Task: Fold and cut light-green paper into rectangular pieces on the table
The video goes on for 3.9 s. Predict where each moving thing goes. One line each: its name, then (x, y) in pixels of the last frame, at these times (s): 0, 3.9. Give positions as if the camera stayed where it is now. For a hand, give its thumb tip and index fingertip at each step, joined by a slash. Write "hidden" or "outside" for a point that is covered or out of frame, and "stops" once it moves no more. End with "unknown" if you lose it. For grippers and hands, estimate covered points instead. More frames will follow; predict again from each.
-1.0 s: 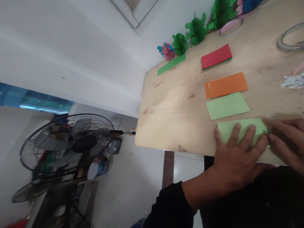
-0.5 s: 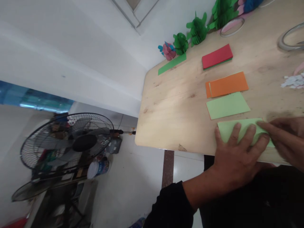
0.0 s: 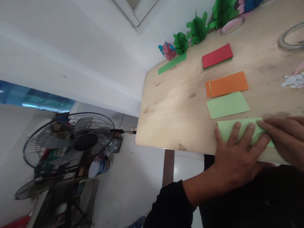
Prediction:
left hand: (270, 163)/(267, 135) (237, 166)/(225, 136)

